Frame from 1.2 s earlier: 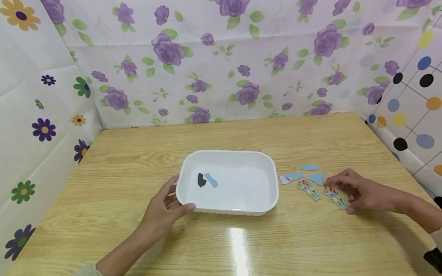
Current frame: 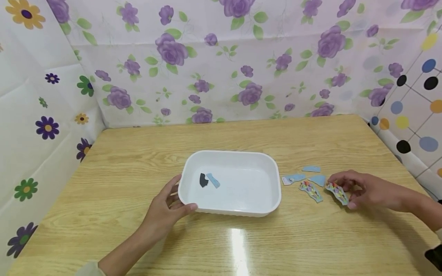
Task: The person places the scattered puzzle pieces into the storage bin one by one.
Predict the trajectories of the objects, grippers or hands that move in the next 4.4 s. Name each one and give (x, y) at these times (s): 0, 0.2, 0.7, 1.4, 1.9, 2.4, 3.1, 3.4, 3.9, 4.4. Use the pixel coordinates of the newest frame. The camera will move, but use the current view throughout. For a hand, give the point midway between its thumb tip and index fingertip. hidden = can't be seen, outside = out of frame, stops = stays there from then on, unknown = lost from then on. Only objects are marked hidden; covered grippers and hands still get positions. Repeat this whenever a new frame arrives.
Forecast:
colorful patterned puzzle piece: (337, 192) (339, 190) (339, 184) (317, 174) (314, 167) (305, 153) (291, 147) (282, 146) (269, 146) (255, 151)
right hand: (332, 189) (332, 187) (332, 181) (313, 174) (308, 165) (300, 153) (286, 145) (278, 145) (266, 145) (251, 152)

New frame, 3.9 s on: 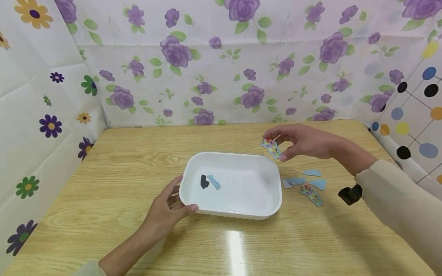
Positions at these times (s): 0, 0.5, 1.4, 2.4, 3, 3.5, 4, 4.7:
colorful patterned puzzle piece: (271, 148) (257, 153) (235, 167) (228, 187) stops
right hand: (268, 147) (253, 154) (232, 168) (229, 175) (239, 163) (252, 156) (264, 153) (284, 153)

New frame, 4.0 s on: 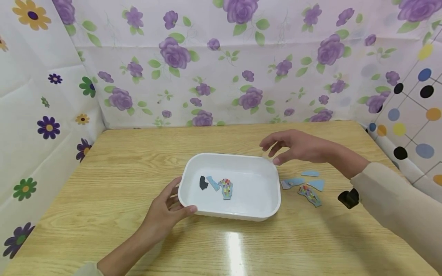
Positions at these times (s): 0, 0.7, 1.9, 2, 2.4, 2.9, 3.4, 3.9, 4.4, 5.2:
right hand: (263, 154) (282, 153) (313, 169) (315, 171) (314, 178) (311, 184) stops

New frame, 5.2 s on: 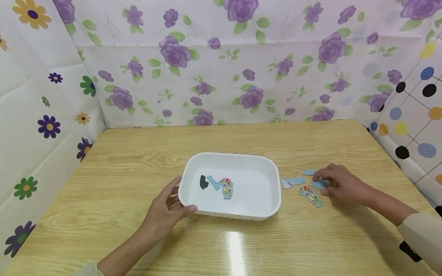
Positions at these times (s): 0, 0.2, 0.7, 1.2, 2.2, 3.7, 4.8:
triangular light blue puzzle piece: (320, 185) (321, 185) (321, 185) (326, 175) (318, 160) (291, 148) (252, 164)
right hand: (312, 184) (313, 185) (314, 183) (319, 175) (313, 161) (287, 148) (248, 164)

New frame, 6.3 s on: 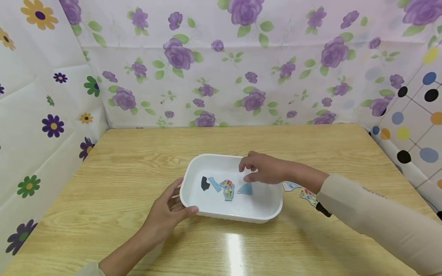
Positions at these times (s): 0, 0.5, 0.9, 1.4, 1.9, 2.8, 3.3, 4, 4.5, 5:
narrow light blue puzzle piece: (313, 176) (313, 176) (313, 176) (313, 176) (313, 176) (313, 176) (313, 176) (314, 178) (315, 178) (318, 167)
right hand: (239, 176) (245, 168) (249, 165) (259, 160) (275, 157) (307, 165) (310, 175) (311, 176) (312, 176) (315, 166)

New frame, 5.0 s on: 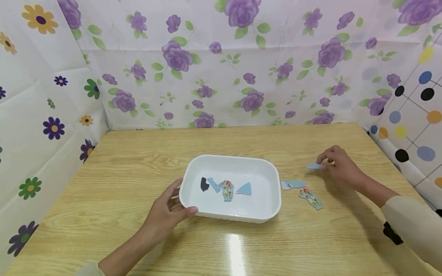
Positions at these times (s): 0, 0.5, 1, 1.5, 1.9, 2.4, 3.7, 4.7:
narrow light blue puzzle piece: (315, 166) (314, 161) (305, 155) (295, 158) (280, 163) (266, 177) (263, 192) (263, 192)
right hand: (314, 166) (313, 160) (304, 153) (293, 156) (280, 159) (266, 174) (267, 167) (286, 167)

